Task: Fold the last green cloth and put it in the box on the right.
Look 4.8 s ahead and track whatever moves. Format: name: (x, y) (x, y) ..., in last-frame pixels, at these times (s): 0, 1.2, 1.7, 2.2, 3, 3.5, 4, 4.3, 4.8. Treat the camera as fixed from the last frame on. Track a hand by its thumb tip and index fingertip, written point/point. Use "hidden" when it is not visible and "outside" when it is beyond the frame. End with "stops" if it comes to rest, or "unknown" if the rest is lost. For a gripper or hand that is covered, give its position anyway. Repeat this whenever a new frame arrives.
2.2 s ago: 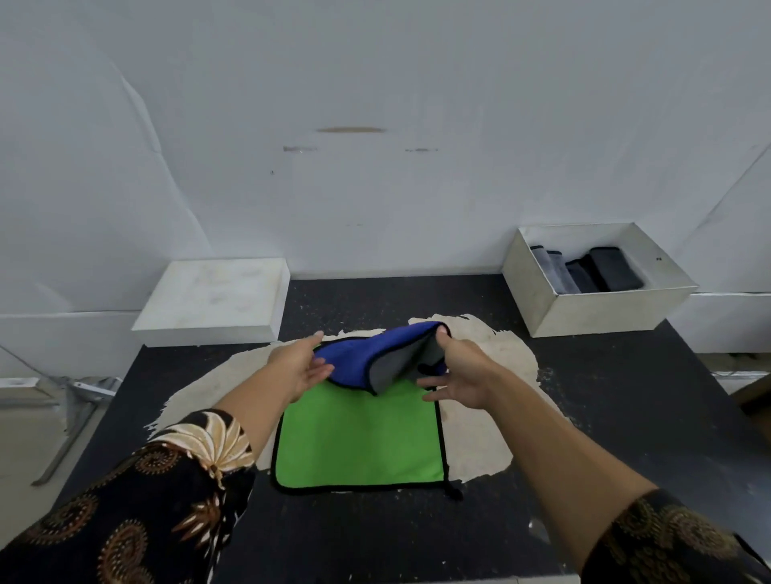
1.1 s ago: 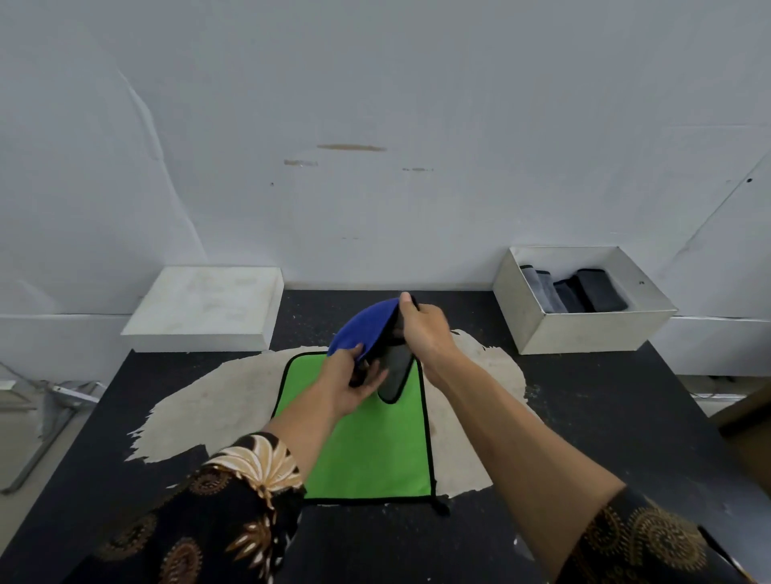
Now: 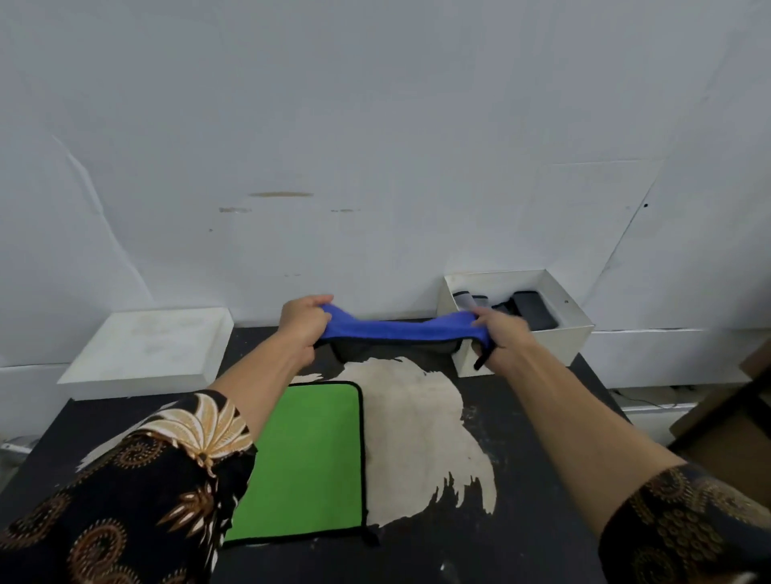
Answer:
blue cloth with grey back: (401, 334) (480, 475) (478, 477) (478, 477) (478, 477) (479, 477) (490, 484) (487, 463) (485, 446)
left hand: (323, 320)/(333, 297) (460, 483)/(443, 430) (461, 486)/(443, 418) (467, 506)/(431, 423) outside/(452, 544) outside/(446, 565) (445, 568)/(446, 565) (428, 481)/(435, 475) (421, 420)/(423, 426)
right hand: (471, 329)/(462, 313) (517, 461)/(521, 421) (490, 449)/(490, 402) (502, 487)/(510, 416) (553, 566)/(544, 526) (564, 573)/(553, 543) (584, 549)/(575, 544) (572, 478)/(568, 469) (550, 412)/(552, 421)

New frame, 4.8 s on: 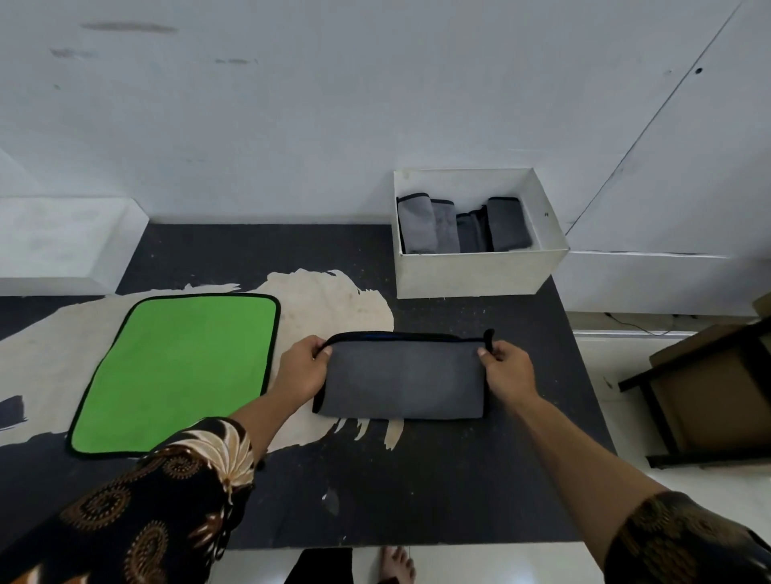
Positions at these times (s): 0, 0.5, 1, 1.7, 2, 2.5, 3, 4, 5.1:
blue cloth with grey back: (404, 377) (400, 371) (398, 372) (400, 375) (400, 375) (402, 376) (372, 367) (357, 372) (390, 395)
left hand: (326, 348)/(329, 353) (329, 348)/(326, 344) (318, 398)/(311, 351) (373, 400)/(358, 354) (355, 416)/(336, 370) (354, 398)/(341, 388) (375, 343)/(370, 357) (333, 381)/(315, 364) (380, 424)/(367, 370)
right hand: (482, 349)/(481, 359) (474, 348)/(478, 338) (474, 393)/(484, 358) (432, 388)/(451, 356) (456, 385)/(482, 367) (467, 383)/(470, 387) (365, 391)/(358, 366) (376, 392)/(391, 399) (406, 405)/(422, 364)

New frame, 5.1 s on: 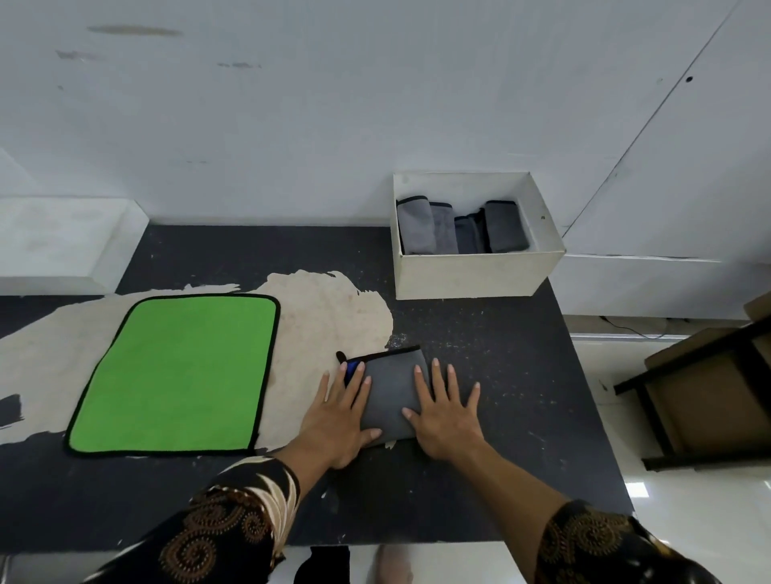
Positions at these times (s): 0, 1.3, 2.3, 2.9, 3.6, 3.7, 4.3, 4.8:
blue cloth with grey back: (389, 395) (398, 404) (376, 403) (374, 403) (361, 354) (374, 337) (463, 261) (485, 214)
left hand: (380, 424)/(367, 371) (422, 370)/(410, 362) (361, 369)/(345, 383) (359, 417)/(367, 383) (358, 369)/(345, 327) (360, 347)/(359, 305) (441, 273)/(447, 245) (469, 222)/(464, 226)
right hand: (405, 405)/(421, 364) (432, 422)/(438, 411) (384, 456)/(376, 429) (381, 408)/(397, 385) (353, 366)/(359, 355) (363, 328)/(369, 329) (449, 244)/(463, 237) (485, 187)/(491, 179)

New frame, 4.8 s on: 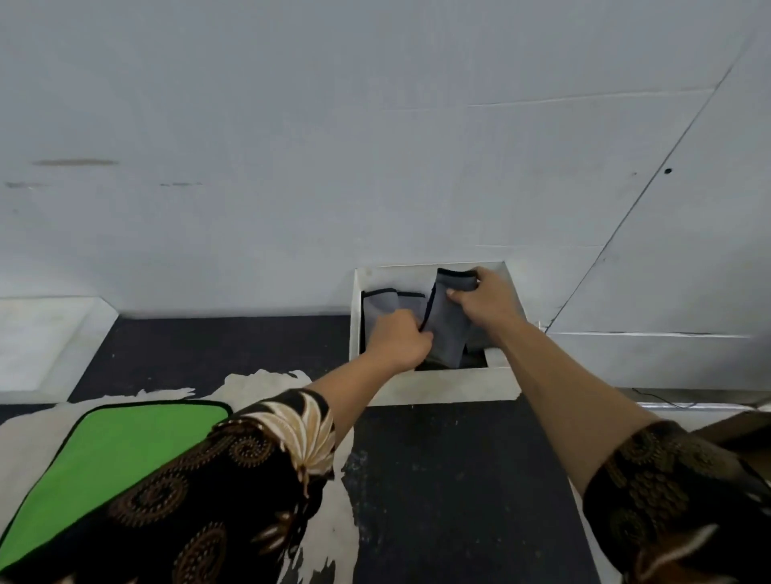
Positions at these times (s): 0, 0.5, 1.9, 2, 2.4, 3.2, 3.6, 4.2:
green cloth with grey back: (102, 470) (102, 470) (102, 470) (102, 470) (102, 470) (126, 492) (124, 485) (152, 387)
left hand: (426, 334)/(417, 344) (436, 347)/(431, 352) (169, 483)/(166, 436) (121, 521)/(119, 471) outside/(18, 582) outside outside outside
right hand: (447, 290)/(455, 279) (461, 301)/(461, 280) (249, 479)/(277, 442) (214, 517)/(245, 476) outside/(175, 574) (157, 572)/outside (156, 536)/(161, 526) (172, 414)/(176, 376)

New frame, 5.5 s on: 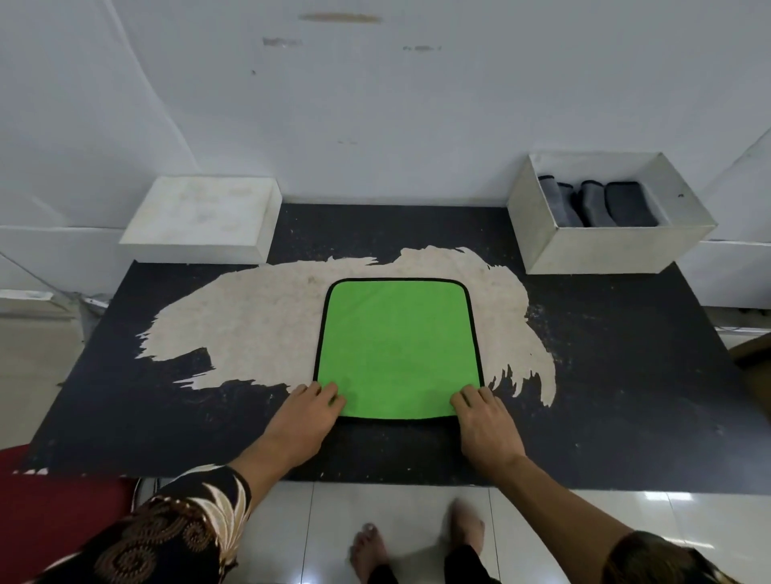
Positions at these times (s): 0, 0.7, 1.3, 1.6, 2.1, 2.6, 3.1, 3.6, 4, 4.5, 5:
green cloth with grey back: (399, 348) (405, 342) (405, 326) (405, 326) (404, 327) (416, 372) (418, 380) (418, 380) (418, 379) (386, 377) (375, 379)
left hand: (312, 423)/(337, 399) (323, 341)/(326, 340) (335, 292)/(334, 297) (333, 303)/(328, 304) (335, 345)/(320, 340) (328, 392)/(327, 402) (390, 410)/(384, 369) (398, 416)/(385, 378) (422, 356)/(417, 360) (380, 367)/(366, 356) (338, 377)/(335, 350)
right hand: (473, 433)/(461, 413) (486, 345)/(492, 342) (476, 288)/(479, 288) (478, 301)/(485, 283) (463, 343)/(487, 339) (498, 387)/(508, 396) (433, 413)/(438, 387) (491, 395)/(511, 382) (480, 377)/(477, 370) (393, 392)/(395, 385) (403, 403)/(411, 388)

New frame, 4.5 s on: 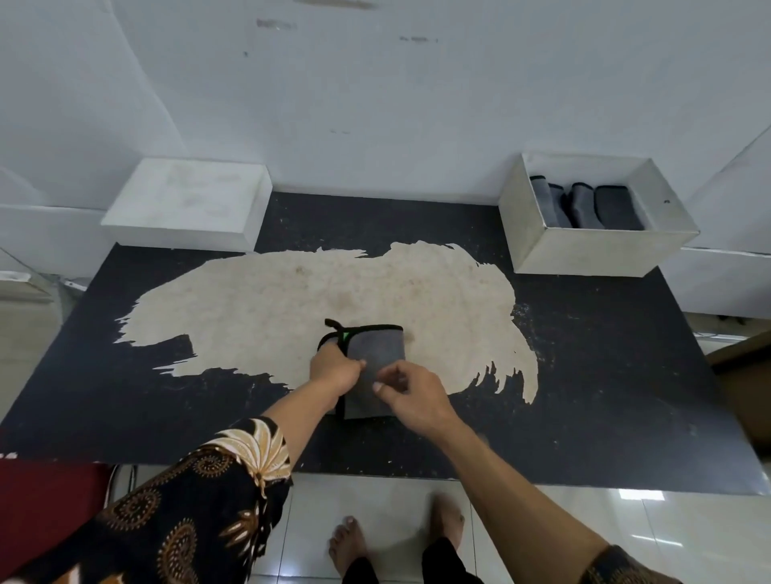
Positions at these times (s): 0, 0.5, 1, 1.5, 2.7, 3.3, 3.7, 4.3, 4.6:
green cloth with grey back: (370, 370) (359, 372) (355, 371) (355, 370) (409, 355) (480, 366) (469, 368) (475, 369) (456, 364)
left hand: (364, 359)/(351, 348) (322, 368)/(319, 341) (319, 365)/(311, 339) (352, 392)/(347, 351) (387, 358)/(371, 352) (474, 350)/(463, 325) (508, 344)/(475, 330) (480, 326)/(462, 338) (448, 331)/(439, 337)
right hand: (376, 384)/(378, 377) (386, 396)/(395, 381) (381, 401)/(391, 379) (356, 400)/(358, 359) (437, 367)/(441, 359) (504, 379)/(512, 366) (496, 381)/(505, 357) (505, 390)/(507, 377) (478, 416)/(473, 399)

